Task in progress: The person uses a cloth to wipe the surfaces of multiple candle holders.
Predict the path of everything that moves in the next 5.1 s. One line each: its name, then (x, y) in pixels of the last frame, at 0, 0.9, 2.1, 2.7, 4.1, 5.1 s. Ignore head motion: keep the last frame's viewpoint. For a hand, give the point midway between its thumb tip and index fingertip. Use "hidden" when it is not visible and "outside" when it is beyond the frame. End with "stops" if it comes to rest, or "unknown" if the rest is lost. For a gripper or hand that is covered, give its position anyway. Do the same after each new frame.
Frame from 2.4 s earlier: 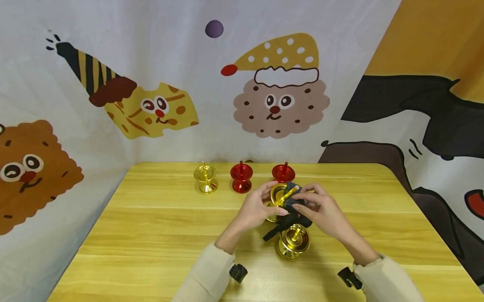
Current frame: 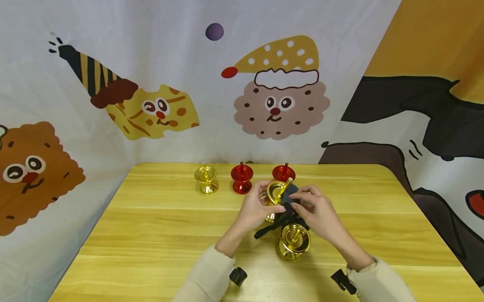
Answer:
gold candle holder: (275, 199) (278, 201) (280, 200) (280, 200) (287, 201) (287, 201)
dark gray cloth: (288, 213) (290, 215) (294, 214) (295, 215) (300, 213) (302, 212)
left hand: (280, 195) (283, 195) (283, 196) (283, 201) (286, 203) (285, 205)

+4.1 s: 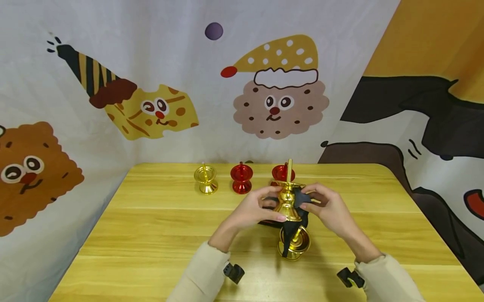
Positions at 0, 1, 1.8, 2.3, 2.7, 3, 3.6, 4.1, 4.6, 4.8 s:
gold candle holder: (287, 200) (287, 201) (286, 201) (282, 198) (287, 199) (283, 198) (285, 202) (283, 202) (276, 200) (278, 205)
dark gray cloth: (299, 212) (302, 212) (301, 211) (296, 210) (302, 210) (298, 211) (301, 212) (301, 213) (311, 203) (326, 202)
left hand: (286, 203) (285, 205) (284, 202) (287, 202) (287, 203) (286, 203) (283, 191) (280, 189) (274, 192) (276, 199)
right hand: (301, 200) (301, 201) (303, 200) (297, 202) (304, 198) (299, 202) (302, 203) (300, 205) (335, 187) (353, 183)

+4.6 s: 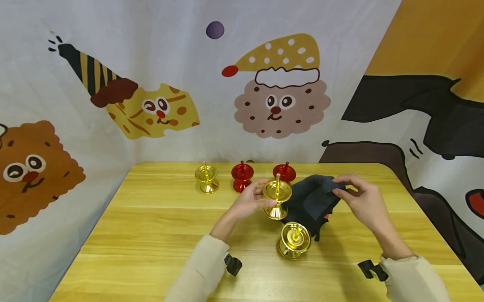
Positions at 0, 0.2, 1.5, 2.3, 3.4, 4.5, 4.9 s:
gold candle holder: (277, 200) (279, 205) (287, 208) stops
red candle holder: (284, 174) (284, 174) (284, 174) (269, 184) (279, 186) (282, 191) (283, 194)
dark gray cloth: (312, 203) (327, 202) (323, 208) (323, 206) (326, 199) (301, 209) (301, 212)
left hand: (275, 191) (277, 199) (280, 182) (268, 181) (277, 182) (282, 190) (285, 192)
right hand: (336, 187) (354, 183) (338, 204) (333, 208) (341, 175) (298, 192) (292, 195)

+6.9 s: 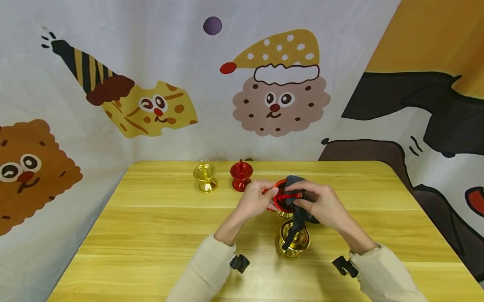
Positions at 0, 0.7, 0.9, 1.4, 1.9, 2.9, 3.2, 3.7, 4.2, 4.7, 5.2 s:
red candle holder: (281, 196) (282, 192) (280, 192) (280, 194) (282, 202) (276, 187) (276, 191) (277, 193) (278, 192) (277, 193) (277, 199)
dark gray cloth: (300, 211) (307, 205) (297, 209) (296, 210) (299, 205) (292, 204) (293, 205) (296, 205) (294, 205) (295, 206) (298, 208)
left hand: (283, 190) (278, 187) (279, 188) (279, 189) (281, 191) (275, 183) (278, 187) (273, 187) (273, 186) (273, 191) (272, 193)
right hand: (293, 197) (307, 187) (299, 194) (298, 199) (297, 195) (292, 196) (295, 197) (297, 194) (297, 193) (293, 195) (298, 195)

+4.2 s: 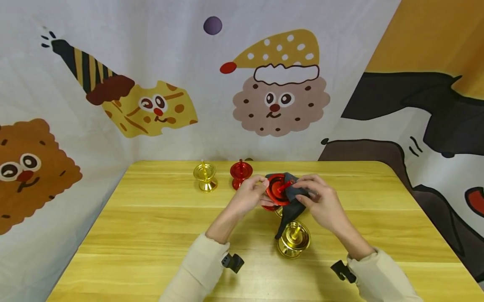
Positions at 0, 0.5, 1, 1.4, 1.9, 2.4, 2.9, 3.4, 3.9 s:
dark gray cloth: (293, 205) (295, 206) (297, 208) (303, 205) (298, 207) (302, 207) (301, 208) (305, 208) (298, 209)
left hand: (273, 186) (273, 191) (272, 193) (266, 179) (274, 178) (286, 198) stops
right hand: (297, 193) (293, 195) (298, 195) (311, 191) (304, 195) (306, 192) (302, 193) (305, 193) (299, 195)

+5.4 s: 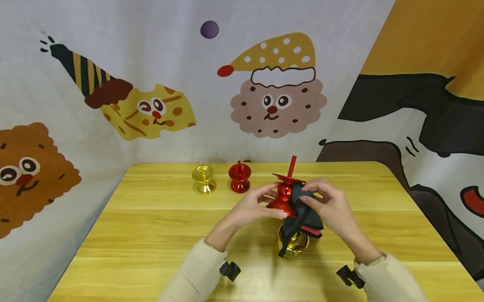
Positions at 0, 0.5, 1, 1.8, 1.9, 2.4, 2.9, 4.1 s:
red candle holder: (284, 194) (287, 192) (284, 194) (284, 198) (284, 198) (271, 182) (265, 184) (269, 183)
dark gray cloth: (302, 216) (302, 216) (301, 214) (304, 217) (303, 217) (314, 208) (323, 208) (324, 216)
left hand: (285, 198) (279, 195) (286, 199) (278, 181) (277, 179) (263, 175) (259, 180) (262, 183)
right hand: (303, 196) (306, 195) (300, 198) (304, 199) (304, 199) (326, 187) (340, 188) (333, 203)

